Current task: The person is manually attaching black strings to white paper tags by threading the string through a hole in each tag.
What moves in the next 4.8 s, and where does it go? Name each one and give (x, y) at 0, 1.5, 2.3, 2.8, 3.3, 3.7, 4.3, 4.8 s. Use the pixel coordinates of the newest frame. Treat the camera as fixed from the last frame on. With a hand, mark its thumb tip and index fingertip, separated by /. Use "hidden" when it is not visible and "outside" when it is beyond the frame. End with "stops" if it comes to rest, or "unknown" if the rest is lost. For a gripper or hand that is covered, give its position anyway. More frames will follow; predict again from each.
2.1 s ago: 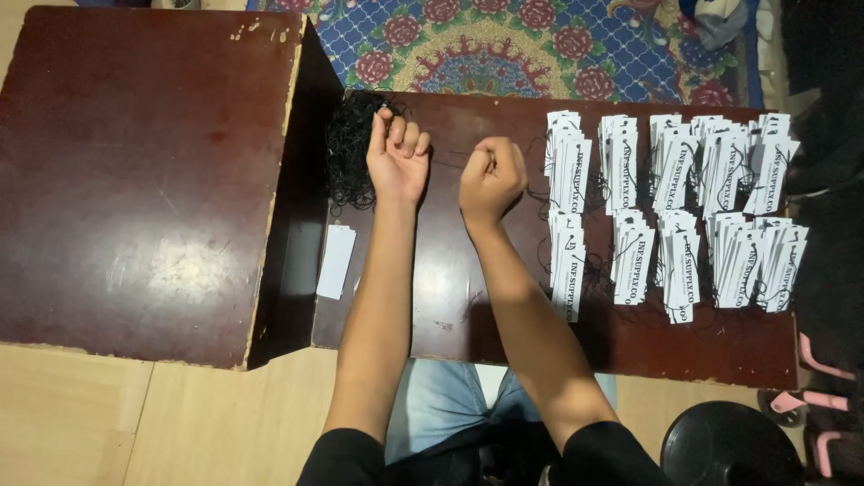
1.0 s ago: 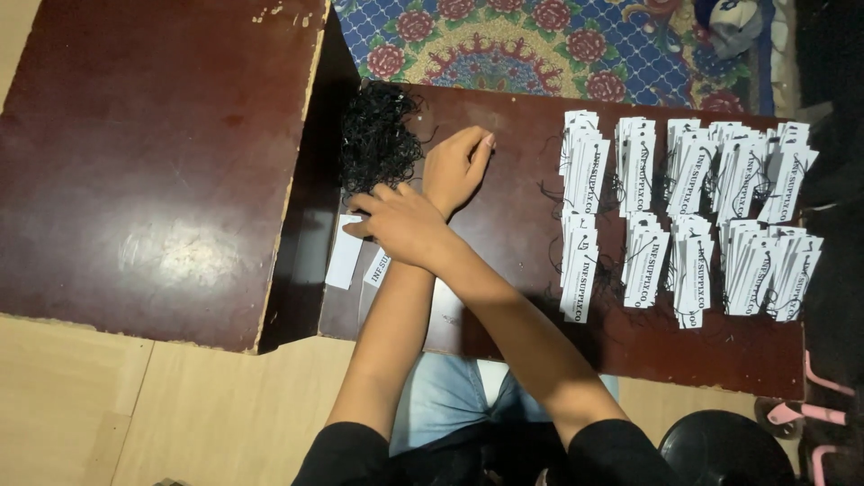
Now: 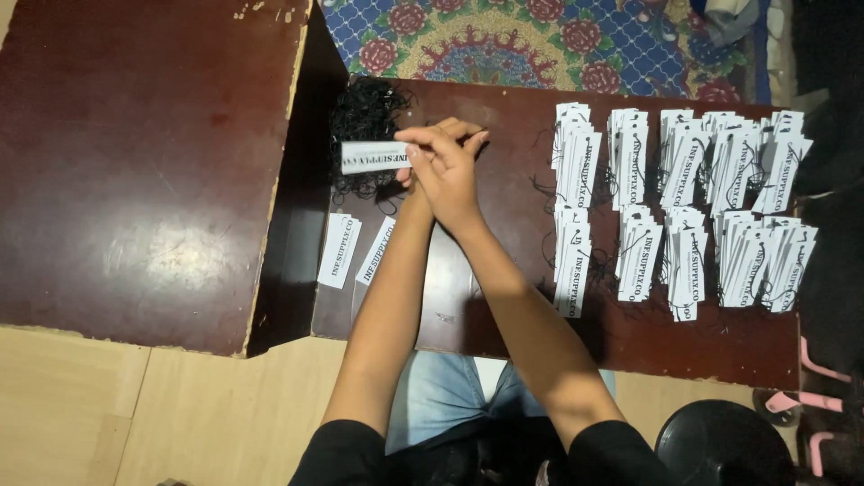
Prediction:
white printed paper tag: (377, 157) (478, 145) (472, 146) (472, 147) (471, 136) (471, 146) (464, 153) (460, 145)
left hand: (408, 145)/(410, 128) (471, 124)/(479, 117) (471, 128)/(483, 118) (472, 129)/(486, 122) (465, 121)/(478, 113) (463, 128)/(480, 117) (468, 122)/(480, 125) (459, 117)/(470, 122)
right hand: (407, 159)/(401, 143) (482, 119)/(484, 109) (474, 121)/(474, 107) (471, 121)/(472, 106) (474, 124)/(470, 106) (476, 123)/(475, 115) (479, 125)/(477, 124) (475, 128)/(473, 129)

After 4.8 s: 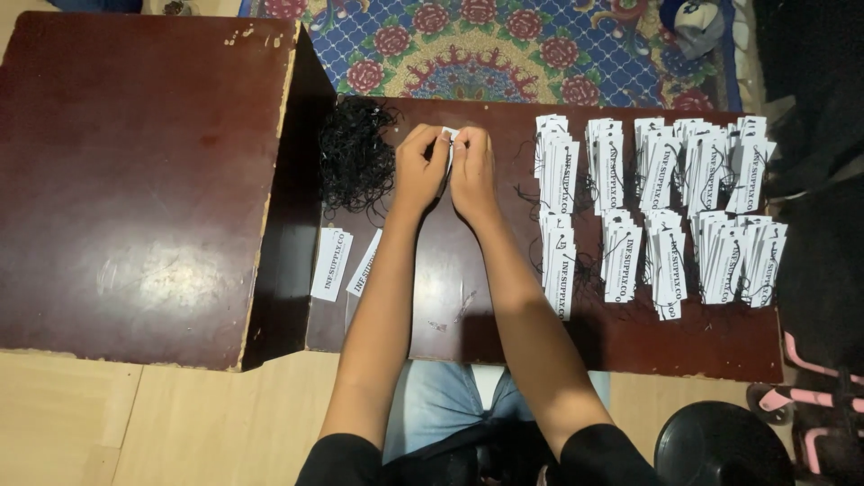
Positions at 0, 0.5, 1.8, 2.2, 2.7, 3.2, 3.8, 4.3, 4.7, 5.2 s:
white printed paper tag: (447, 159) (447, 153) (412, 130) (409, 129) (431, 133) (437, 135) (438, 135) (440, 129) (436, 128) (435, 124)
thin black string: hidden hidden (444, 144) (447, 139) (431, 129) (425, 120) hidden hidden hidden hidden
left hand: (444, 133)/(455, 137) (444, 130)/(454, 139) (391, 116)/(387, 103) (388, 116)/(381, 105) (419, 113)/(417, 100) (422, 113)/(421, 101) (425, 115)/(423, 100) (432, 114)/(428, 103) (429, 113)/(420, 103) (422, 112)/(416, 103)
right hand: (460, 142)/(459, 144) (452, 138)/(455, 136) (472, 150)/(465, 165) (491, 151)/(477, 155) (449, 148)/(446, 128) (434, 145)/(435, 115) (433, 146)/(432, 123) (434, 147)/(439, 144) (438, 146)/(440, 142) (440, 145)/(446, 152)

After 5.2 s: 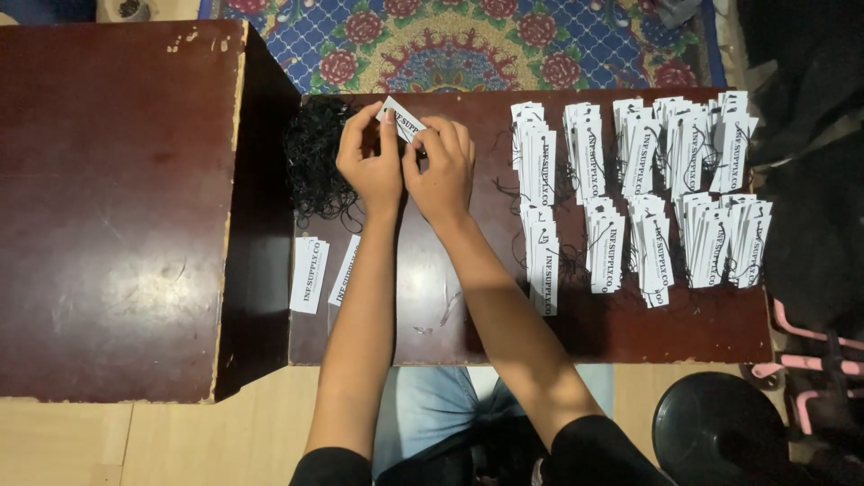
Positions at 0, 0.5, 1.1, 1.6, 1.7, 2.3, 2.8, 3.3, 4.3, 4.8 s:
white printed paper tag: (404, 124) (388, 125) (405, 136) (410, 136) (410, 137) (417, 133) (417, 132) (419, 134) (801, 205) (705, 305)
thin black string: hidden (395, 148) (394, 137) (392, 128) (393, 126) (406, 125) hidden hidden hidden hidden
left hand: (388, 113)/(380, 104) (370, 114)/(363, 106) (389, 113)/(385, 105) (379, 117)/(393, 106) (380, 117)/(394, 107) (399, 115)/(405, 104) (411, 118)/(416, 118) (403, 117)/(416, 128) (419, 128)/(433, 147) (432, 140)/(436, 147)
right hand: (412, 145)/(418, 152) (422, 151)/(423, 160) (403, 148)/(399, 132) (406, 143)/(406, 132) (405, 144)/(407, 133) (413, 140)/(415, 131) (416, 139)/(414, 136) (415, 137)/(415, 137) (746, 236)/(772, 242) (702, 304)/(727, 305)

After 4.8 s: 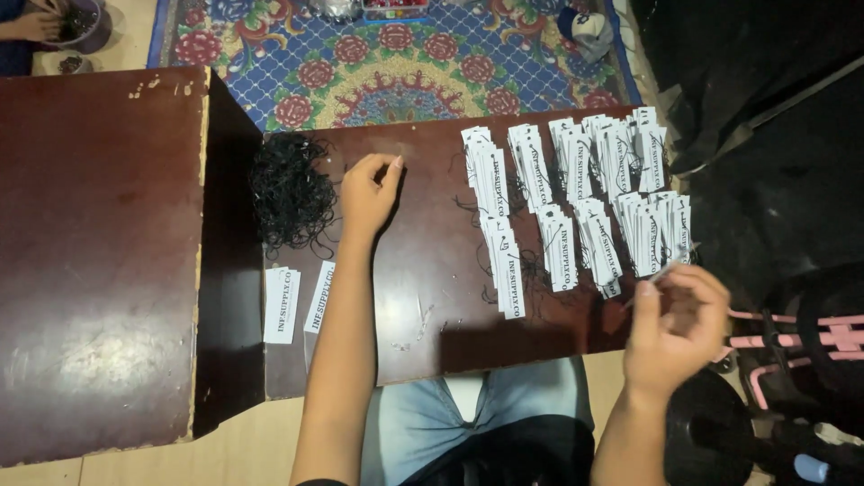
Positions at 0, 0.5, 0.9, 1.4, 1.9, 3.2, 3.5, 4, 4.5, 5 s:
white printed paper tag: (653, 282) (576, 263) (559, 276) (509, 281) stops
thin black string: hidden hidden hidden hidden hidden (312, 163) (313, 164) (315, 162) (361, 169) (402, 164)
left hand: (396, 162)/(401, 169) (406, 163)/(405, 166) (406, 163)/(404, 166) (407, 164)/(404, 168) (426, 177)/(417, 176) (426, 178)/(420, 178) (423, 182)/(416, 181) (418, 195)/(410, 191) (428, 185)/(420, 178) (378, 153)/(388, 142)
right hand: (650, 278)/(669, 276) (560, 255)/(568, 250) (537, 262)/(551, 265) (500, 301)/(514, 298) (387, 273)/(396, 265) (314, 154)/(319, 156) (321, 161)/(322, 154) (318, 155)/(317, 149) (372, 155)/(369, 149) (421, 157)/(417, 151)

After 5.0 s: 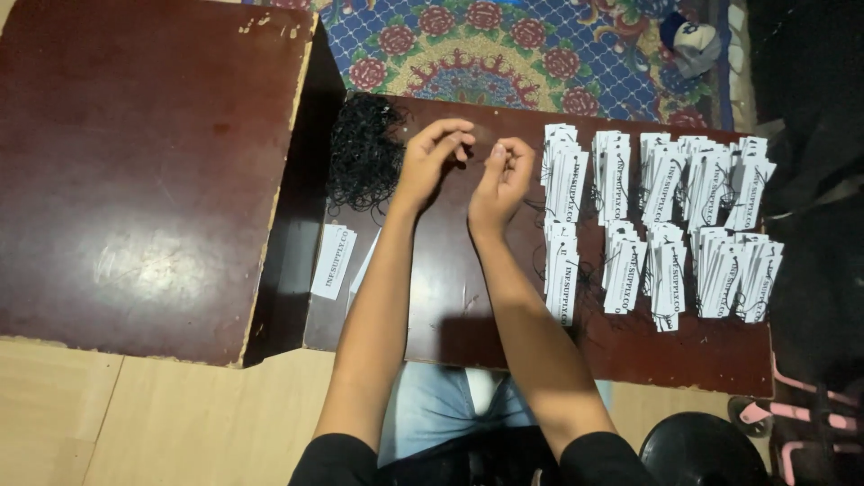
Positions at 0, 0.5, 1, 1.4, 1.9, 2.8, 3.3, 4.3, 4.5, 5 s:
white printed paper tag: (333, 263) (333, 263) (333, 263) (333, 263) (333, 263) (333, 263) (333, 263) (348, 222) (389, 149) (495, 139)
thin black string: (485, 151) (472, 150) (476, 150) (472, 154) (466, 157) (435, 149) hidden hidden hidden hidden
left hand: (460, 135)/(472, 125) (468, 141)/(477, 177) (479, 137)/(485, 153) (481, 140)/(482, 170) (473, 143)/(471, 166) (428, 113)/(436, 113) (488, 150)/(494, 148) (493, 152)/(499, 154) (455, 157)/(458, 155) (481, 133)/(487, 135)
right hand: (506, 147)/(503, 141) (480, 147)/(478, 148) (474, 149)/(473, 149) (467, 153)/(466, 152) (459, 157)/(458, 158) (439, 178)/(436, 181) (357, 223)/(369, 223) (362, 217)/(349, 187) (401, 165)/(400, 140) (498, 161)/(510, 132)

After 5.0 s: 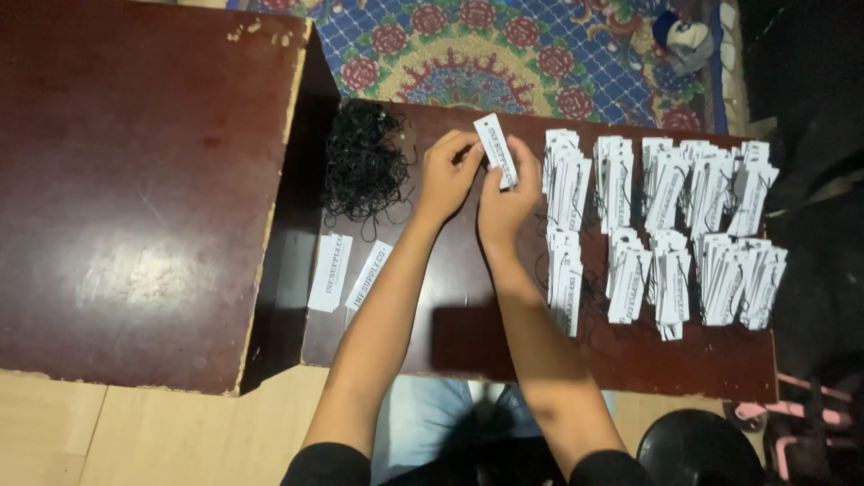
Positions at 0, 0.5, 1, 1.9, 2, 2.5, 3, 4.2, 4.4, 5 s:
white printed paper tag: (495, 150) (489, 152) (484, 155) (488, 163) (489, 164) (487, 167) (492, 177) (488, 181) (480, 190) (446, 254)
left hand: (481, 144)/(487, 146) (478, 149)/(489, 146) (473, 145)/(486, 143) (475, 150)/(489, 140) (477, 151)/(492, 142) (477, 146)/(486, 159) (482, 150)/(485, 171) (481, 147)/(479, 176) (483, 148)/(479, 178) (476, 142)/(484, 154)
right hand: (498, 171)/(511, 142) (485, 161)/(499, 136) (482, 161)/(490, 141) (484, 164)/(487, 138) (485, 164)/(489, 139) (477, 165)/(481, 144) (480, 162)/(484, 157) (485, 160)/(487, 156) (487, 160)/(487, 161) (479, 192)/(470, 193)

